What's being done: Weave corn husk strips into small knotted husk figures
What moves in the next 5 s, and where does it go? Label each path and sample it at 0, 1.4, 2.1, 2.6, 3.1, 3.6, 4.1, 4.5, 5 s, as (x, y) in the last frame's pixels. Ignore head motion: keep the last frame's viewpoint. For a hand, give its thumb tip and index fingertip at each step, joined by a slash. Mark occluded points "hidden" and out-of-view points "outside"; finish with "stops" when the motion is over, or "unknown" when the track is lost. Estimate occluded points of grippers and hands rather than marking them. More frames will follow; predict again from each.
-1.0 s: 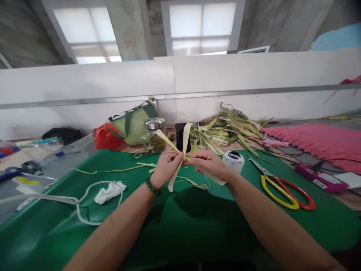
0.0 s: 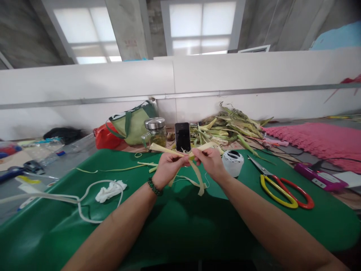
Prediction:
knotted corn husk strips: (189, 156) (183, 153) (180, 152) (181, 152) (180, 154) (190, 159) (184, 161) (192, 163) (191, 161)
left hand: (193, 158)/(191, 160) (189, 154)/(187, 155) (187, 152)/(183, 153) (186, 151)/(183, 156) (185, 153)/(182, 158) (195, 163)/(192, 164) unknown
right hand: (192, 149)/(195, 161) (178, 161)/(182, 166) (180, 164)/(186, 174) (190, 156)/(191, 161) (191, 158)/(195, 164) (194, 150)/(194, 154) (187, 163)/(186, 163) (186, 160)/(193, 162) (190, 157)/(195, 160)

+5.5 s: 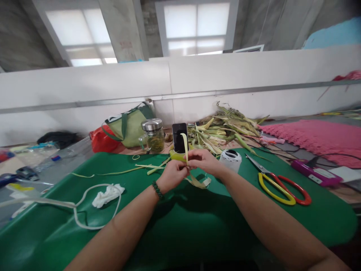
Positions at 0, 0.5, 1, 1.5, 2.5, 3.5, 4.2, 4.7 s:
knotted corn husk strips: (187, 161) (187, 161) (187, 162) (186, 161) (186, 160) (179, 156) (182, 158) (181, 159)
left hand: (190, 169)/(189, 176) (190, 170)/(190, 176) (187, 167)/(189, 173) (195, 168)/(188, 178) (199, 169)/(193, 178) (183, 151)/(186, 154) (189, 161)/(191, 154) (186, 157)/(189, 156)

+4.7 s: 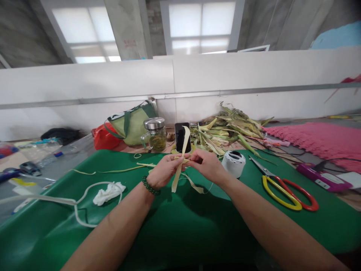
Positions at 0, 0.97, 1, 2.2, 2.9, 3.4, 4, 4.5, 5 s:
left hand: (189, 157)/(191, 156) (194, 157)/(196, 159) (194, 157)/(197, 159) (196, 163)/(196, 166) (192, 160)/(193, 160) (187, 155)/(189, 154) (184, 163)/(184, 164) (185, 158)/(182, 158) (189, 163)/(185, 164)
right hand: (187, 162)/(194, 164) (189, 156)/(192, 160) (189, 156)/(192, 160) (187, 157)/(194, 163) (188, 165)/(183, 165) (191, 165)/(182, 164) (190, 164)/(190, 173) (189, 161)/(193, 165) (189, 167)/(183, 166)

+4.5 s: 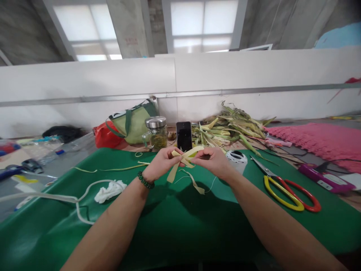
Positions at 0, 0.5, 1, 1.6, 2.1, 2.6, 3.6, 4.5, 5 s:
knotted corn husk strips: (183, 157) (185, 161) (187, 163) (185, 165) (180, 157) (184, 155) (186, 160) stops
left hand: (186, 157)/(184, 157) (190, 162)/(187, 164) (194, 171)/(191, 173) (199, 171)/(194, 174) (190, 155)/(184, 155) (192, 156)/(185, 154) (198, 166)/(189, 163) (197, 161)/(189, 160) (193, 162)/(188, 161)
right hand: (190, 160)/(194, 164) (190, 166)/(185, 165) (189, 164)/(190, 168) (187, 160)/(193, 161) (191, 166)/(185, 166) (192, 153)/(192, 159) (192, 158)/(192, 161) (192, 156)/(192, 158) (193, 157)/(191, 163)

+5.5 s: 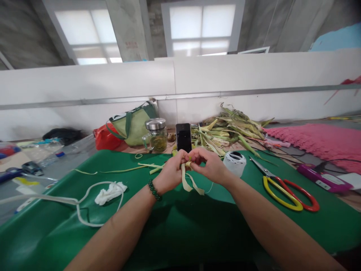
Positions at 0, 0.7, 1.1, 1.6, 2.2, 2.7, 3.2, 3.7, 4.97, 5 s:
knotted corn husk strips: (186, 165) (186, 163) (185, 162) (190, 166) (191, 166) (191, 165) (180, 156) (176, 157) (187, 164) (187, 165)
left hand: (193, 166)/(188, 164) (198, 164)/(193, 163) (196, 162)/(189, 163) (202, 174)/(197, 175) (201, 169)/(200, 176) (201, 167)/(200, 174) (192, 157)/(190, 161) (188, 159)/(183, 165) (197, 171)/(198, 176) (197, 171)/(197, 176)
right hand: (191, 163)/(189, 160) (193, 158)/(194, 160) (192, 156)/(195, 159) (194, 152)/(198, 161) (193, 155)/(196, 161) (196, 149)/(199, 157) (189, 157)/(196, 163) (196, 159)/(202, 167) (187, 160)/(192, 165) (188, 160)/(192, 164)

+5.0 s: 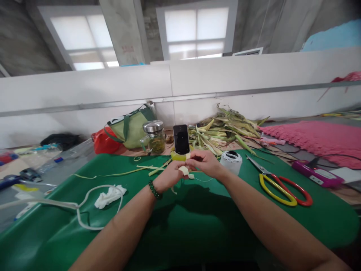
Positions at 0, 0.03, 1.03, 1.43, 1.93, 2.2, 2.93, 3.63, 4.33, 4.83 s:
knotted corn husk strips: (185, 165) (185, 166) (180, 156) (175, 156) (177, 156) (172, 157) (185, 156) (184, 163) (187, 169) (191, 169)
left hand: (195, 172)/(195, 176) (195, 171)/(195, 176) (186, 156)/(184, 152) (184, 154)/(179, 154) (184, 157)/(180, 158) (180, 156)/(174, 159) (177, 162)/(187, 154) (191, 166)/(190, 169) (195, 169)/(196, 175) (199, 169)/(195, 177)
right hand: (185, 161)/(190, 165) (185, 161)/(190, 165) (179, 164)/(188, 173) (184, 166)/(194, 172) (185, 166)/(192, 173) (185, 169)/(193, 176) (189, 155)/(191, 156) (185, 159)/(188, 165) (188, 162)/(193, 169) (189, 152)/(193, 157)

